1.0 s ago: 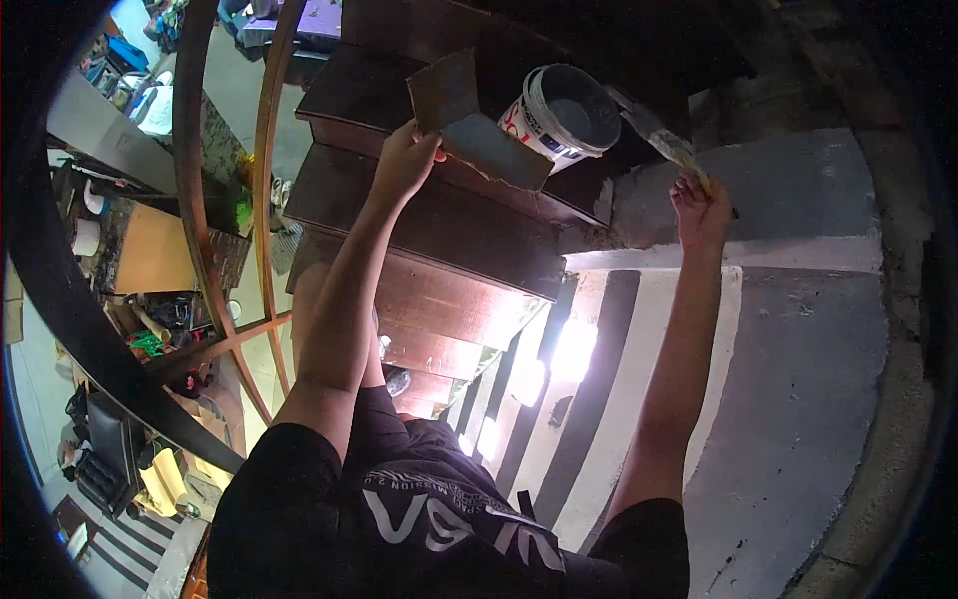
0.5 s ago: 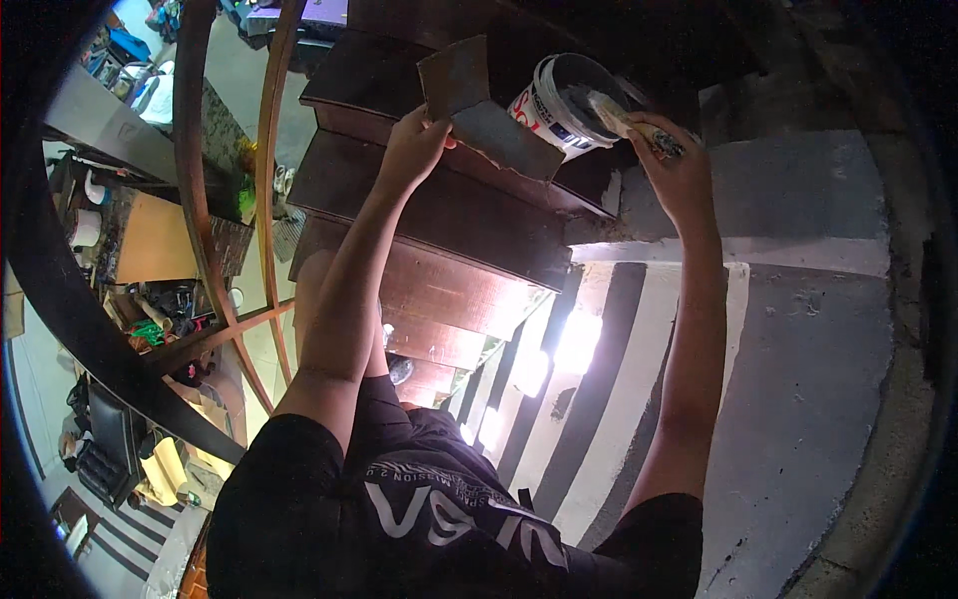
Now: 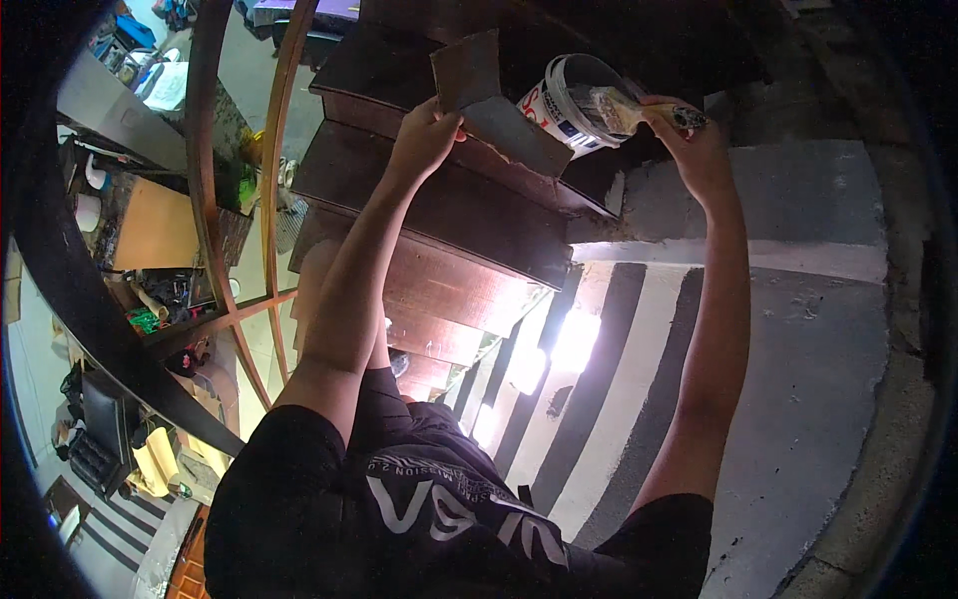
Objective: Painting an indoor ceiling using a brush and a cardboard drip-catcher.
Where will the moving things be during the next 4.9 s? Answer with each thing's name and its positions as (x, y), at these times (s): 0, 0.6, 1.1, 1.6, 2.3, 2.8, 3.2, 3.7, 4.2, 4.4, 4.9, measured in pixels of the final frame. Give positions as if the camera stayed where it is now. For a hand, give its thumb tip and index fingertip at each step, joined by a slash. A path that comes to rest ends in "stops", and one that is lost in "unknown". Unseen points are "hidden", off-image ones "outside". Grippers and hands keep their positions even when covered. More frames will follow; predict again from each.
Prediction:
paint brush: (636, 114) (658, 114) (673, 104) (670, 129) (653, 142) (637, 141) (651, 155) (655, 161) (693, 322) (679, 441) (700, 523)
paint-stained cardboard piece: (493, 112) (495, 115) (495, 117) (494, 119) (497, 121) (506, 117) (506, 114) (493, 106) (440, 94) (498, 155) (625, 382)
left hand: (464, 107)/(466, 110) (463, 109)/(464, 113) (461, 113)/(461, 122) (467, 112)/(465, 119) (468, 114)/(465, 123) (469, 115)/(472, 118) (462, 115)/(461, 121) (439, 110)/(443, 106) (391, 93)/(400, 80) (464, 130)/(470, 115) (629, 353)/(627, 356)
right hand: (649, 117)/(648, 110) (672, 114)/(673, 111) (705, 118)/(697, 125) (708, 134)/(693, 146) (699, 152)/(673, 151) (677, 148)/(655, 155) (673, 162)/(664, 172) (672, 163)/(663, 175) (691, 360)/(685, 350) (674, 465)/(675, 458) (687, 532)/(696, 543)

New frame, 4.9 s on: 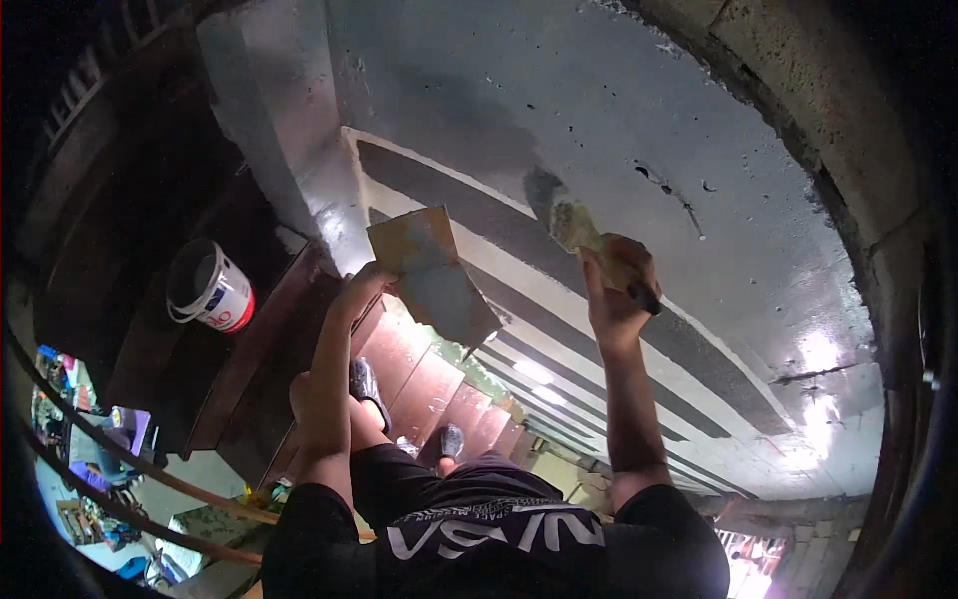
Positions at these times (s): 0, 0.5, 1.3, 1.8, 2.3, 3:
paint brush: (581, 235) (590, 136) (489, 262) (608, 97) (610, 131) (601, 184)
paint-stained cardboard piece: (433, 277) (497, 274) (491, 289) (497, 283) (508, 291) (500, 290)
left hand: (397, 274)/(406, 271) (459, 286)/(469, 289) (458, 294)/(467, 297) (463, 290)/(473, 293) (473, 296)/(480, 301) (467, 296)/(473, 297)
right hand: (591, 253)/(610, 244) (592, 159)/(604, 131) (489, 297)/(477, 282) (626, 162)/(595, 132) (627, 181)/(622, 171) (627, 226)/(619, 215)

